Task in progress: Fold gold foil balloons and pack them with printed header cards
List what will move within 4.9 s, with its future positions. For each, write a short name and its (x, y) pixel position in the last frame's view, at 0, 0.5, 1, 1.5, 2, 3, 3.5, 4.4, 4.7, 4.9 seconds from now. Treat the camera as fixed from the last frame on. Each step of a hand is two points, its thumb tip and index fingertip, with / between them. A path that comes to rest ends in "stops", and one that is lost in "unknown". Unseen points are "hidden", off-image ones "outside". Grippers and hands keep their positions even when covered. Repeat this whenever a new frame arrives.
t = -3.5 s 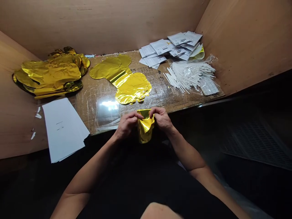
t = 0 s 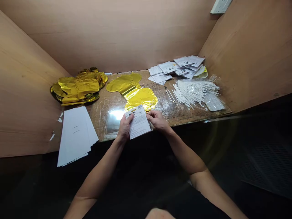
printed header card: (138, 122) (138, 130) (137, 135) (141, 124) (150, 133) (145, 133) (148, 129) (157, 125) (157, 123) (160, 118)
clear plastic bag: (114, 122) (112, 122) (110, 123) (133, 116) (141, 118) (143, 124) (147, 126) (156, 123) (157, 122) (160, 117)
left hand: (134, 114)/(133, 112) (129, 119)/(125, 116) (104, 113)/(100, 117) (134, 123)/(135, 123) (143, 119)/(142, 119) (143, 123)/(142, 119) (146, 120)/(146, 118) (158, 141)/(161, 132) (160, 135)/(160, 127) (161, 127)/(160, 121)
right hand: (143, 117)/(149, 121) (144, 125)/(142, 126) (143, 124)/(139, 125) (148, 116)/(149, 122) (152, 124)/(154, 131) (152, 127)/(152, 121) (154, 131)/(155, 134) (159, 142)/(156, 134) (160, 134)/(159, 134) (163, 130)/(163, 134)

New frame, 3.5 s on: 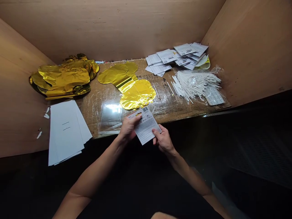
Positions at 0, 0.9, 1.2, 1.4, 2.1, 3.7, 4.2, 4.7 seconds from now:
printed header card: (146, 125) (159, 121) (158, 118) (160, 114) (155, 105) (164, 55) stops
clear plastic bag: (144, 122) (154, 119) (155, 117) (158, 111) (158, 103) (173, 35) stops
gold foil balloon: (128, 84) (128, 84) (128, 84) (128, 84) (128, 84) (127, 84) (128, 82) (121, 80)
left hand: (144, 116)/(143, 113) (156, 137)/(159, 127) (158, 130)/(158, 122) (159, 122)/(158, 115) (153, 112)/(155, 113) (136, 97)/(132, 97) (116, 76)/(113, 79) (118, 79)/(117, 77)
right hand: (152, 127)/(153, 129) (157, 138)/(154, 129) (158, 130)/(156, 129) (161, 125)/(161, 129) (154, 119)/(150, 118) (167, 78)/(168, 80) (209, 137)/(206, 138) unknown

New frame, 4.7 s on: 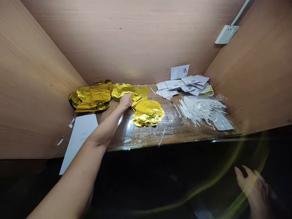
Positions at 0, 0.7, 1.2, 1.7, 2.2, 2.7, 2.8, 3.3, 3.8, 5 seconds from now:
gold foil balloon: (135, 100) (148, 103) (158, 130) (162, 133) (165, 133) (161, 128) (158, 132) (159, 145) (157, 141) hidden
left hand: (133, 100)/(132, 98) (149, 119)/(149, 121) (155, 150)/(160, 143) (156, 146)/(159, 145) (158, 145)/(164, 142) (157, 131)/(156, 131) (158, 139)/(159, 138) (157, 142)/(158, 140) (155, 144)/(154, 134) (77, 139)/(71, 142)

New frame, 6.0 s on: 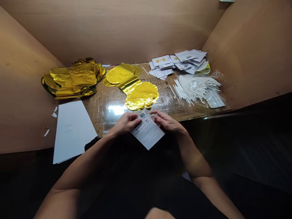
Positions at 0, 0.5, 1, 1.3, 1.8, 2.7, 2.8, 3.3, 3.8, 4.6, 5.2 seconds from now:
printed header card: (147, 130) (139, 116) (129, 113) (132, 113) (136, 118) (134, 134) (125, 147) (136, 136) (137, 125) (139, 122) (155, 119)
white plastic straw: (146, 71) (146, 71) (150, 74) (142, 110) hidden hidden hidden hidden hidden hidden hidden
clear plastic bag: (114, 117) (114, 117) (114, 117) (114, 117) (114, 117) (109, 119) (113, 116) (119, 117) (127, 113) (137, 113) (152, 118)
left hand: (144, 122)/(140, 125) (138, 113)/(132, 109) (127, 109)/(126, 106) (128, 109)/(127, 106) (135, 112)/(133, 107) (92, 102)/(96, 107) (103, 103)/(106, 106) (117, 104)/(120, 106) (130, 111)/(128, 107) (136, 111)/(136, 110) (155, 121)/(155, 120)
right hand: (151, 120)/(148, 121) (146, 76)/(147, 80) (140, 78)/(142, 80) (141, 114)/(146, 117) (141, 112)/(148, 115) (142, 122)/(137, 125) (135, 131)/(132, 136) (143, 125)/(144, 131) (147, 119)/(149, 125) (148, 125)/(150, 125) (160, 126)/(161, 124)

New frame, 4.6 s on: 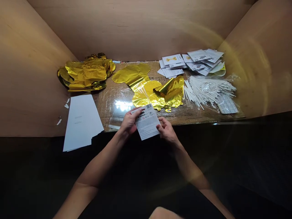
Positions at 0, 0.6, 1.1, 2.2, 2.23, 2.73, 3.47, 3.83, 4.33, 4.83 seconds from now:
printed header card: (147, 122) (157, 120) (162, 123) (164, 109) (164, 109) (161, 116) (190, 57) stops
clear plastic bag: (145, 112) (160, 119) (165, 121) (166, 108) (166, 108) (163, 115) hidden hidden hidden hidden
gold foil balloon: (171, 91) (171, 91) (171, 91) (171, 91) (171, 91) (171, 91) (167, 89) (169, 83) (163, 91) (150, 113)
left hand: (144, 110)/(144, 109) (162, 122)/(161, 120) (164, 136)/(167, 127) (161, 116)/(164, 114) (161, 117)/(164, 115) (160, 125)/(160, 124) (154, 89)/(152, 88) (163, 72)/(160, 71) (157, 105)/(159, 106) (148, 131)/(152, 130)
right hand: (155, 125)/(156, 125) (167, 127)/(168, 126) (166, 137)/(164, 133) (180, 121)/(176, 122) (180, 123)/(178, 123) (167, 123)/(171, 123) (182, 83)/(183, 89) (222, 132)/(221, 136) (171, 103)/(168, 90) (159, 128)/(155, 128)

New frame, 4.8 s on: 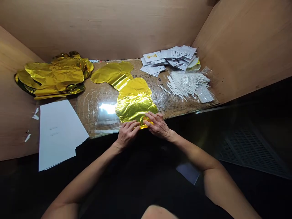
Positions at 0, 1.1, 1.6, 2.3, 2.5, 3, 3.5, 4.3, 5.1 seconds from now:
gold foil balloon: (136, 111) (135, 108) (141, 130) (134, 128) (128, 130) (128, 127) (118, 131) hidden hidden
printed header card: (55, 133) (55, 133) (55, 133) (55, 133) (55, 133) (55, 133) (40, 134) (141, 134) (136, 126)
left hand: (137, 129)/(142, 128) (128, 115)/(127, 114) (134, 123)/(136, 122) (130, 125)/(130, 126) (129, 130)/(133, 132) (68, 129)/(59, 134) (36, 137)/(30, 142) (133, 121)/(133, 125) (133, 111)/(127, 119)
right hand: (149, 125)/(145, 125) (139, 109)/(144, 108) (141, 120)/(141, 119) (142, 123)/(139, 124) (139, 126)/(139, 126) (139, 121)/(141, 122) (132, 122)/(133, 124) (134, 126)/(142, 127) (141, 122)/(143, 126)

